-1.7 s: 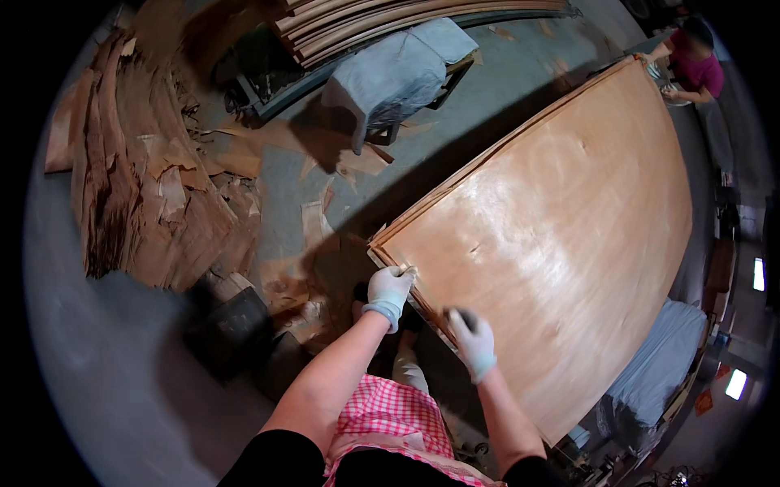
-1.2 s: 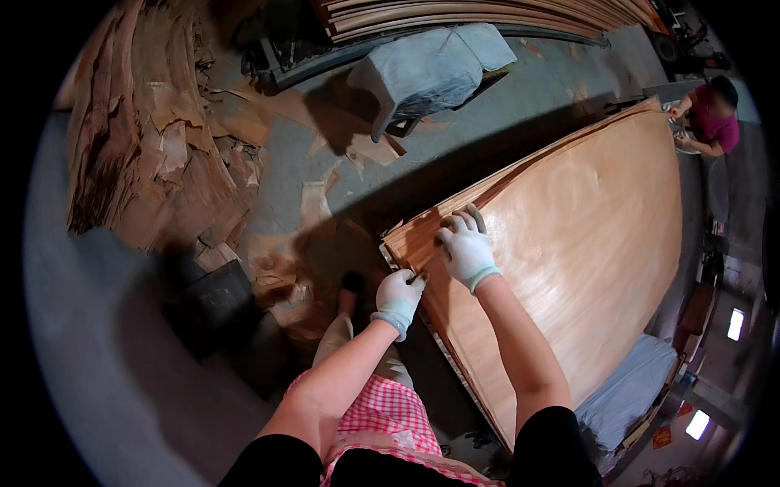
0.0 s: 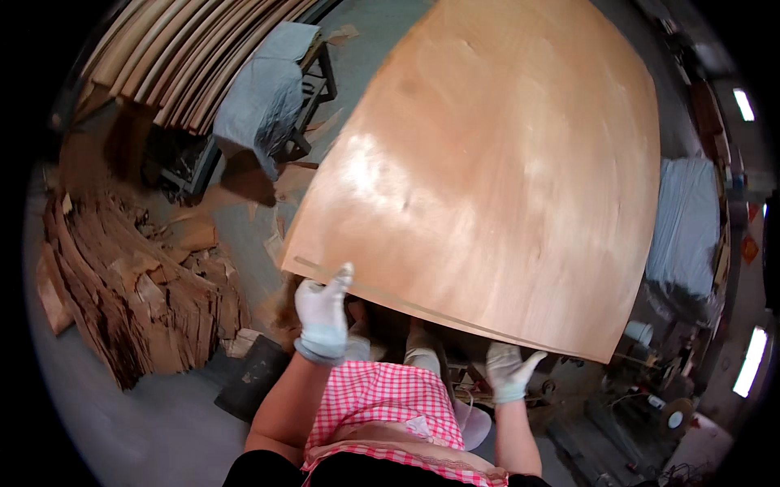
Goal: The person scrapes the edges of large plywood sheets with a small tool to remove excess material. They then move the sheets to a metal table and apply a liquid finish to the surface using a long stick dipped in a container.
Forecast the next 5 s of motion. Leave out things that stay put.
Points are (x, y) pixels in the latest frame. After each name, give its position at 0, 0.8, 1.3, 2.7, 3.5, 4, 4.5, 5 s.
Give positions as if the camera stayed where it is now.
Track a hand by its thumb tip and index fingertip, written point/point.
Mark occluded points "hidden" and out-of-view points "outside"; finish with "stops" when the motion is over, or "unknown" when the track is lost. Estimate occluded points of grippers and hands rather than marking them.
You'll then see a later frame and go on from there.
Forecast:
bundle of thin wood veneer sheets: (500, 158) (504, 143) (478, 135) (466, 138) (501, 149) stops
left hand: (347, 268)/(343, 267) (355, 257)/(357, 270) (357, 258)/(361, 267) (409, 265)/(398, 297) (363, 267)/(359, 283) (340, 268)/(336, 280) (347, 264)/(329, 258) (340, 255)/(341, 262)
right hand: (546, 351)/(511, 331) (533, 321)/(522, 315) (383, 255)/(377, 244) (435, 349)/(424, 350) (531, 320)/(522, 312) stops

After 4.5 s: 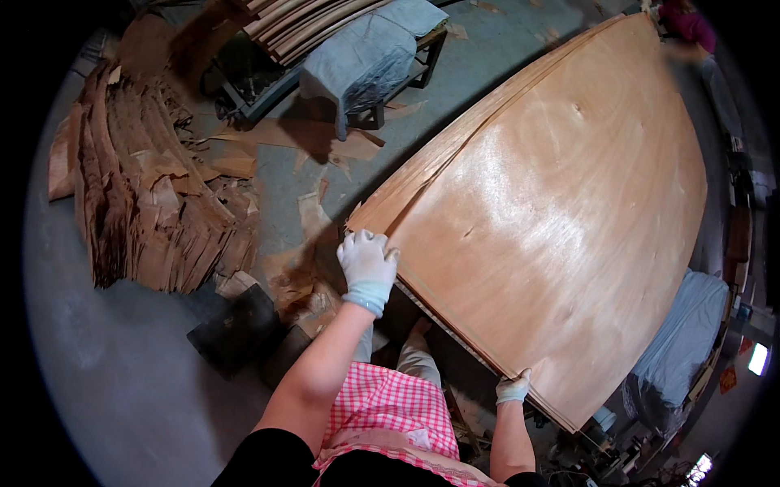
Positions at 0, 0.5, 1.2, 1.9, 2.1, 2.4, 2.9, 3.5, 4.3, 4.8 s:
bundle of thin wood veneer sheets: (567, 207) (566, 207) (552, 199) (543, 185) (541, 182) (536, 181) (541, 182) (539, 177) (535, 183) (527, 181)
left hand: (397, 257)/(382, 244) (387, 244)/(384, 251) (377, 240)/(373, 250) (393, 248)/(385, 256) (395, 250)/(387, 256) (398, 263)/(378, 256) (394, 246)/(391, 259) (392, 242)/(390, 260) (397, 254)/(387, 255) (392, 259)/(372, 255)
right hand: (532, 367)/(522, 359) (532, 369)/(522, 359) (515, 364)/(496, 362) (414, 209)/(401, 200) (415, 210)/(404, 202) (423, 216)/(415, 214) (401, 222)/(404, 207) (397, 220)/(397, 202) (409, 231)/(402, 219) (407, 230)/(400, 218)

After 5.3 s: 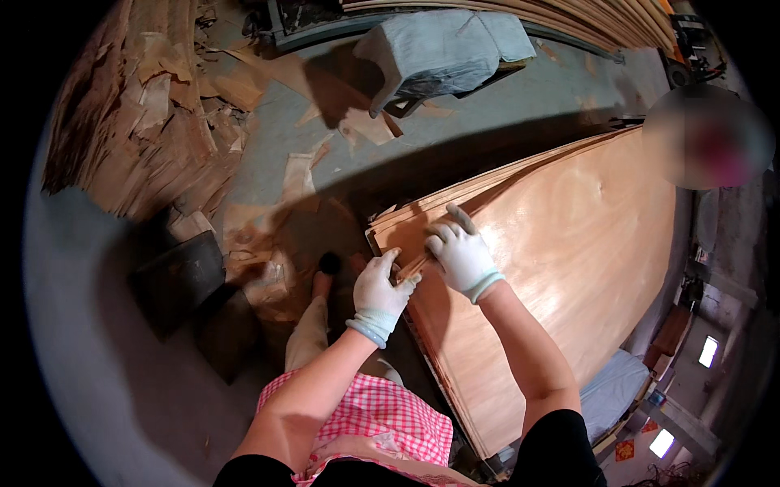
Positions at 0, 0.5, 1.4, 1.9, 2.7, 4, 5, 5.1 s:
left hand: (411, 276)/(401, 262) (409, 261)/(403, 260) (402, 275)/(373, 258) (400, 257)/(391, 265) (402, 261)/(393, 260) (397, 235)/(388, 238) (406, 254)/(392, 253) (405, 246)/(388, 245)
right hand: (433, 254)/(432, 245) (416, 248)/(417, 237) (426, 244)/(427, 230) (410, 244)/(418, 231) (421, 232)/(420, 205) (408, 229)/(417, 213) (470, 248)/(498, 228) (457, 251)/(480, 232)

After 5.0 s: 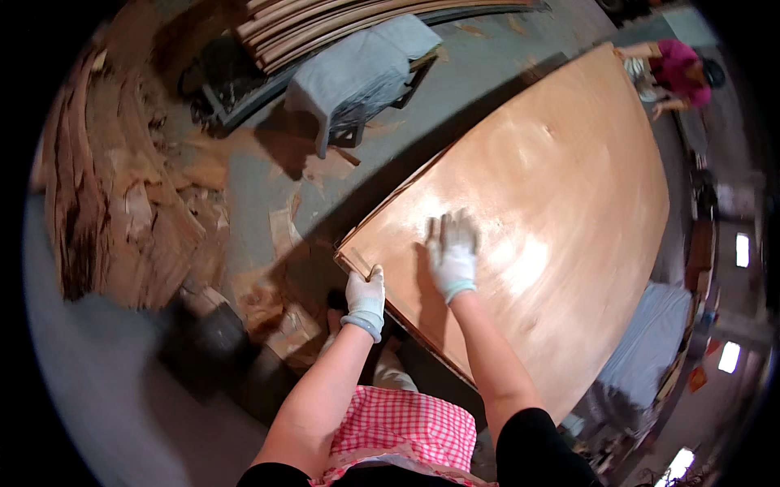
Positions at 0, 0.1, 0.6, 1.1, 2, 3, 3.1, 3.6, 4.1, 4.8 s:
bundle of thin wood veneer sheets: (542, 219) (544, 224) (562, 258) (565, 290) (583, 307) (578, 312) (578, 311) (554, 286) (592, 306) (620, 300)
left hand: (380, 266)/(370, 270) (377, 260)/(365, 264) (366, 259)/(361, 263) (331, 224)/(334, 232) (410, 252)/(392, 252) (399, 250)/(387, 254) (397, 250)/(387, 254) (416, 217)/(410, 214) (360, 213)/(367, 211) (378, 222)/(389, 219)
right hand: (431, 240)/(450, 213) (425, 248)/(441, 222) (496, 316)/(512, 305) (521, 376)/(533, 373) (534, 421)/(528, 421) (530, 423)/(523, 419) (529, 425)/(522, 421) (489, 426)/(480, 417) (543, 435)/(539, 421) (557, 434)/(556, 431)

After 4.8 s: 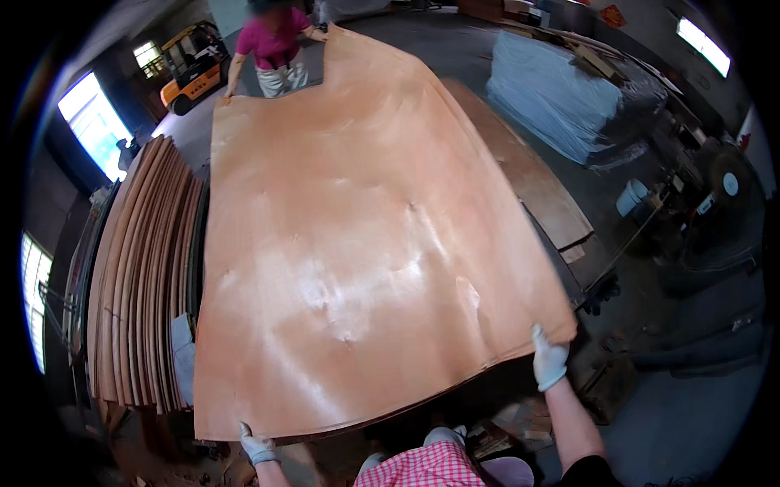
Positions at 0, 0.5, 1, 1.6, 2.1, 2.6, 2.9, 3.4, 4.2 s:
bundle of thin wood veneer sheets: (353, 225) (305, 244) (322, 248) (370, 228) (352, 227) (243, 258) (158, 278) (77, 317) (109, 290)
left hand: (238, 421)/(248, 411) (270, 417)/(266, 409) (306, 418)/(290, 407) (446, 397)/(440, 374) (369, 390)/(367, 392) (267, 397)/(274, 400) (180, 396)/(185, 397) (83, 374)/(83, 376) (106, 393)/(101, 394)
right hand: (534, 327)/(539, 320) (407, 404)/(400, 381) (462, 351)/(475, 328) (475, 365)/(480, 349) (489, 339)/(497, 332) (376, 375)/(390, 370) (254, 387)/(263, 384) (110, 382)/(117, 385) (146, 379)/(153, 382)

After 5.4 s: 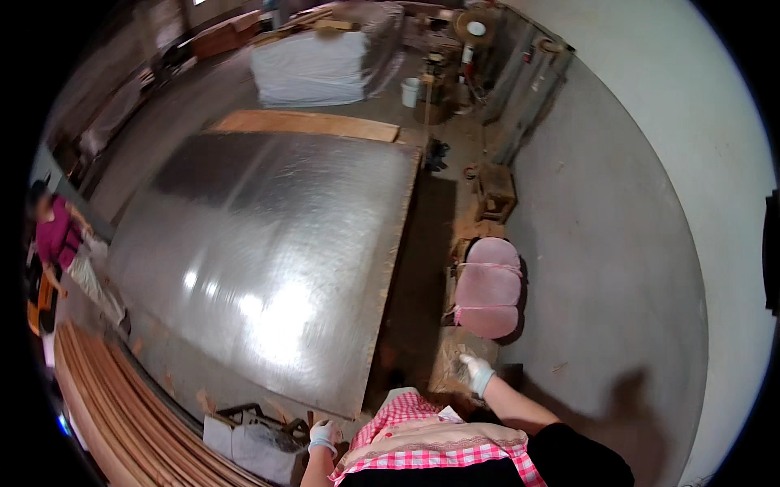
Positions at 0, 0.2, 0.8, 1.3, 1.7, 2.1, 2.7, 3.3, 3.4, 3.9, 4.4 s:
folded bundle of wood veneer sheets: (305, 123) (305, 123) (305, 123) (305, 123) (305, 123) (305, 123) (350, 143) (345, 120) (342, 114) (319, 96) (280, 161)
left hand: (335, 418)/(334, 417) (327, 401)/(324, 399) (314, 310)/(308, 308) (356, 248)/(350, 249) (393, 144)/(383, 142) (385, 161)/(378, 168) (372, 169)/(367, 182) (377, 138)/(374, 143) (377, 133)/(375, 138) (377, 121)/(372, 131) (356, 209)/(350, 222)
right hand: (464, 354)/(458, 355) (466, 360)/(461, 361) (421, 226)/(415, 229) (469, 165)/(466, 167) (449, 136)/(446, 139) (432, 139)/(432, 142) (392, 135)/(396, 135) (389, 125)/(389, 126) (390, 118)/(389, 120) (394, 99)/(391, 102) (379, 180)/(377, 185)

